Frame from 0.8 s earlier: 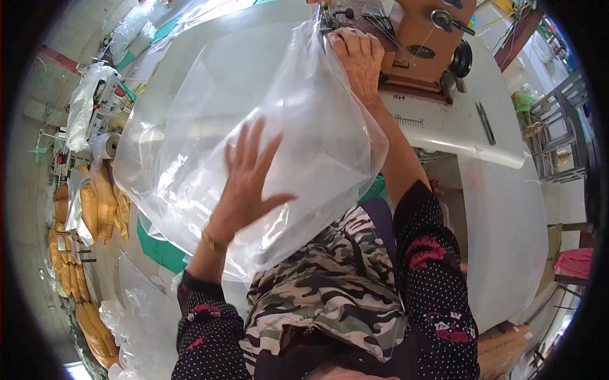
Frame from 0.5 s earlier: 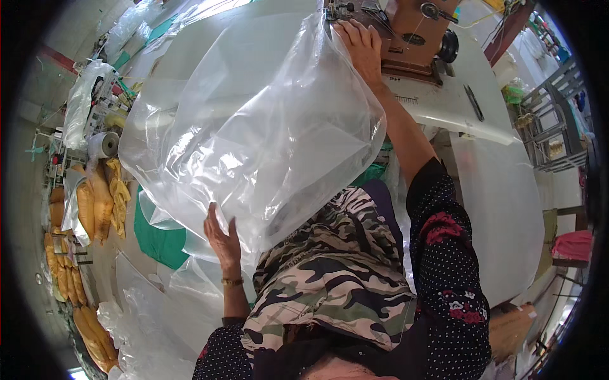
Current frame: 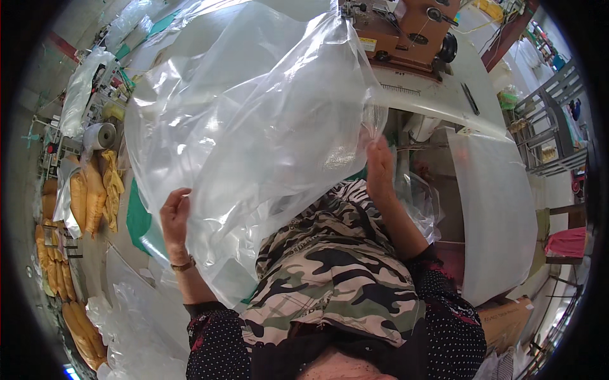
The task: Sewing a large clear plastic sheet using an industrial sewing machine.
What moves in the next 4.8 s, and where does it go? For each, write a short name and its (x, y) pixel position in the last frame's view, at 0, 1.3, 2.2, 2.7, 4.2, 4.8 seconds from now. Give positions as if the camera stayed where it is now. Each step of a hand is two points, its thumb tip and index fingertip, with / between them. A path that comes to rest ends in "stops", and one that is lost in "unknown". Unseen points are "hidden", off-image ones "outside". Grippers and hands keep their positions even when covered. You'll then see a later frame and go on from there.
large clear plastic sheet: (247, 128) (249, 146) (234, 149) (231, 145) (211, 129) (236, 152)
left hand: (186, 199)/(189, 193) (294, 192)/(291, 184) (295, 180)/(295, 178) (293, 184)/(294, 182) (288, 183)/(290, 179) (296, 184)/(296, 177)
right hand: (371, 142)/(365, 130) (290, 232)/(283, 220) (299, 237)/(304, 233) (284, 233)/(289, 229) (280, 161)/(276, 159) (311, 134)/(310, 128)

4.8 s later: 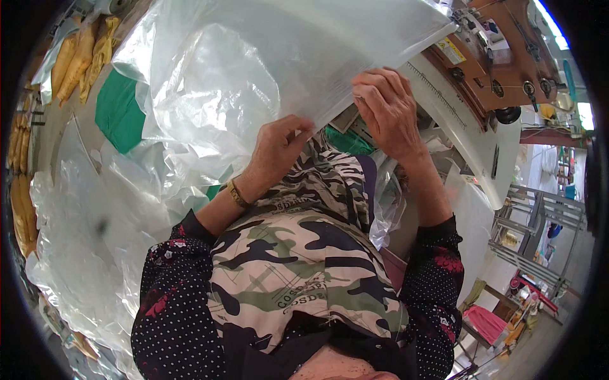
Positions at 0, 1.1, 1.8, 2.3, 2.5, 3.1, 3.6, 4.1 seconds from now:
large clear plastic sheet: (262, 66) (260, 64) (296, 52) (333, 24) (340, 12) outside (322, 21) (308, 33)
left hand: (305, 133)/(309, 127) (300, 129)/(315, 114) (353, 163)/(365, 160) (356, 132)/(367, 128) (379, 103)/(386, 99) (421, 44)/(422, 41) (296, 78)/(312, 55) (305, 41)/(303, 11)
right hand: (360, 96)/(363, 90) (381, 78)/(384, 70) (425, 48)/(434, 38) (422, 63)/(428, 50) (421, 64)/(429, 49) (422, 61)/(436, 42) (360, 91)/(375, 88) (353, 139)/(334, 151)

